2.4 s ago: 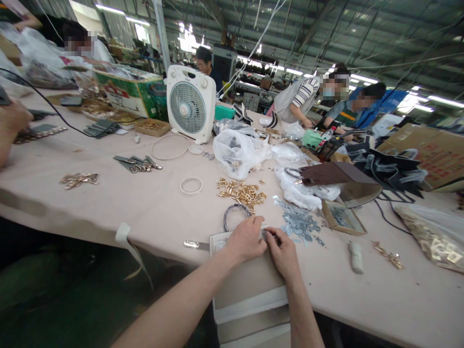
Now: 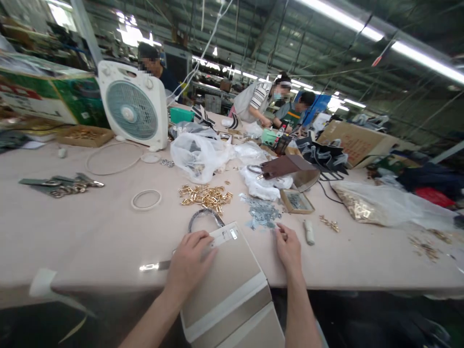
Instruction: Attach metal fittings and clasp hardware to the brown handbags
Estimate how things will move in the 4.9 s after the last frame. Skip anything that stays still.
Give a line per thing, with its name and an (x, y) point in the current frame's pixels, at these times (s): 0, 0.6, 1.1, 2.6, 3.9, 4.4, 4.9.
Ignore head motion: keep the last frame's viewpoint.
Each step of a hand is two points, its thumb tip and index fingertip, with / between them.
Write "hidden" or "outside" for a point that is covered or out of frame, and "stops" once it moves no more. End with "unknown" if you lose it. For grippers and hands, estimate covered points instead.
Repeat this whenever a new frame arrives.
small silver backing plate: (276, 225) (282, 225) (212, 241) (205, 241) (206, 239) (204, 241) (207, 241)
left hand: (213, 247)/(215, 239) (214, 256)/(211, 239) (209, 253)/(210, 240) (201, 239)/(206, 235) (204, 241)/(207, 235) (205, 244)/(207, 235) (208, 248)/(207, 233)
right hand: (280, 230)/(278, 225) (281, 227)/(284, 227) (217, 240)/(215, 242) (208, 241)/(209, 244) (209, 237)/(210, 240) (210, 239)/(208, 242) (223, 232)/(220, 227)

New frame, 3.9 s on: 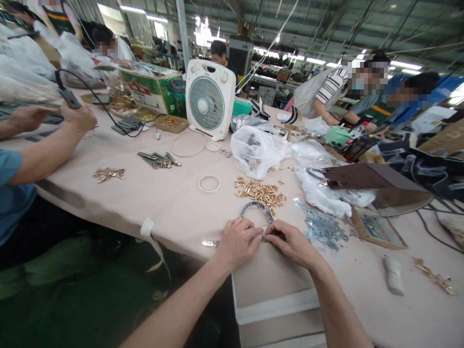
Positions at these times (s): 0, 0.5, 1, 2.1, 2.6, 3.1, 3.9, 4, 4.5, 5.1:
grey wrapped pressing tool: (394, 276) (394, 276) (394, 276) (394, 276) (395, 266) (313, 235) (306, 242) (306, 242) (290, 227) (294, 224)
left hand: (261, 238)/(264, 233) (262, 241)/(264, 232) (264, 246)/(264, 231) (287, 253)/(292, 243) (288, 254)/(292, 242) (288, 254)/(291, 242) (288, 254)/(288, 242) (288, 255)/(287, 242) (286, 253)/(283, 236) (285, 252)/(282, 239)
right hand: (268, 236)/(267, 238) (267, 238)/(265, 240) (284, 236)/(280, 230) (347, 256)/(356, 248) (388, 261)/(390, 264) (334, 225)/(327, 229) (329, 234)/(315, 244) (327, 233)/(312, 242) (292, 207)/(288, 223) (304, 204)/(297, 218)

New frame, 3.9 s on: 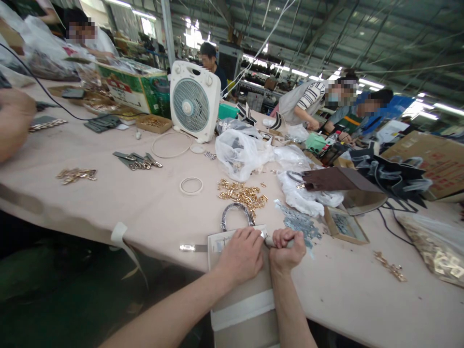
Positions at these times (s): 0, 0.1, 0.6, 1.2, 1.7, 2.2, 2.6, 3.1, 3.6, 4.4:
grey wrapped pressing tool: (280, 242) (279, 241) (266, 228) (270, 225) (263, 226) (275, 230) (273, 232) (279, 238) (260, 247) (253, 243)
left hand: (264, 254)/(265, 242) (263, 255)/(264, 242) (262, 253)/(260, 237) (261, 252)/(259, 239) (261, 253)/(257, 240) (263, 253)/(258, 228) (264, 252)/(258, 228) (260, 255)/(254, 230) (245, 253)/(246, 240) (239, 242)/(244, 235)
right hand: (299, 232)/(287, 242) (297, 232)/(285, 241) (268, 208)/(265, 224) (279, 205)/(272, 218) (265, 204)/(262, 219) (290, 213)/(282, 228) (285, 215)/(279, 229) (298, 223)/(291, 236) (281, 233)/(272, 248) (268, 232)/(259, 244)

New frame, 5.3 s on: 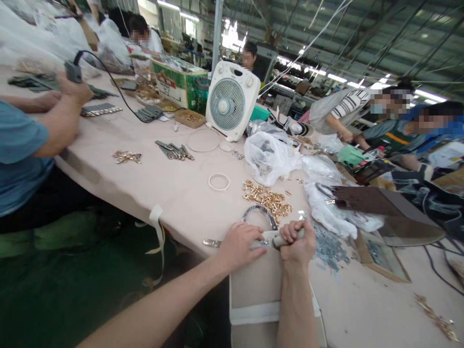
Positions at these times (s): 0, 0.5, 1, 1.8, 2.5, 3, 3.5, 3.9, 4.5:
grey wrapped pressing tool: (288, 237) (273, 234) (276, 237) (274, 244) (269, 248) (280, 242) (267, 240) (267, 244) (273, 248)
left hand: (266, 252)/(265, 242) (266, 252)/(265, 245) (266, 253)/(264, 246) (268, 259)/(263, 247) (265, 260)/(263, 247) (270, 266)/(265, 239) (269, 263)/(264, 243) (269, 264)/(264, 244) (265, 269)/(263, 235)
right hand: (306, 218)/(297, 230) (279, 202)/(274, 216) (288, 218)/(281, 231) (285, 221)/(281, 238) (281, 233)/(275, 250) (294, 223)/(285, 237) (269, 218)/(266, 233) (278, 225)/(274, 243) (291, 229)/(284, 244)

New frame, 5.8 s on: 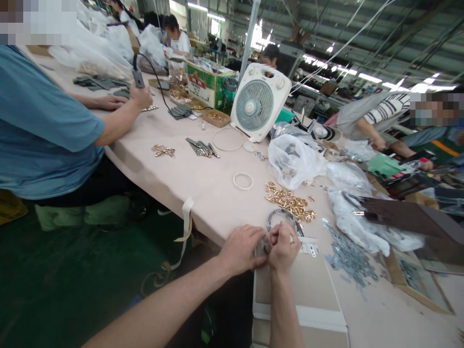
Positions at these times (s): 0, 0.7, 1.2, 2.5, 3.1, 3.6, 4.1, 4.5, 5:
grey wrapped pressing tool: (268, 244) (267, 241) (268, 246) hidden outside stops
cream tape strip with tan backing: (187, 220) (187, 220) (187, 220) (187, 220) (187, 221) (238, 276) (271, 300) (251, 271) (306, 225)
left hand: (268, 260)/(270, 238) (269, 261)/(269, 239) (268, 260)/(268, 241) (270, 260)/(274, 239) (194, 202)/(193, 201) (261, 254)/(262, 251) (302, 276)/(304, 252) (292, 235)/(289, 212) (334, 229)/(332, 201)
right hand: (283, 222)/(275, 236) (275, 214)/(270, 230) (281, 223)/(274, 241) (425, 321)/(432, 322) (329, 301)/(325, 293) (323, 297)/(319, 286) (274, 301)/(270, 288) (229, 305)/(225, 307) unknown

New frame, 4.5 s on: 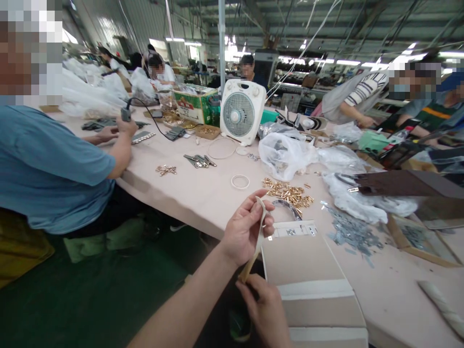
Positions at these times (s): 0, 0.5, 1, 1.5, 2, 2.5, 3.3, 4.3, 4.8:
cream tape strip with tan backing: (254, 251) (275, 196) (205, 272) (268, 252) (276, 250) (277, 254) (277, 265) (273, 262) (278, 249)
small torn piece of cream tape: hidden hidden hidden hidden hidden (282, 255) (320, 223) (305, 224) (305, 224)
left hand: (264, 206)/(265, 192) (278, 190)/(282, 174) (257, 236)/(269, 199) (262, 255)/(291, 220) (275, 250)/(278, 255) (276, 253)/(279, 261) (286, 258)/(283, 268) (283, 255)/(280, 264) (279, 251)/(283, 257)

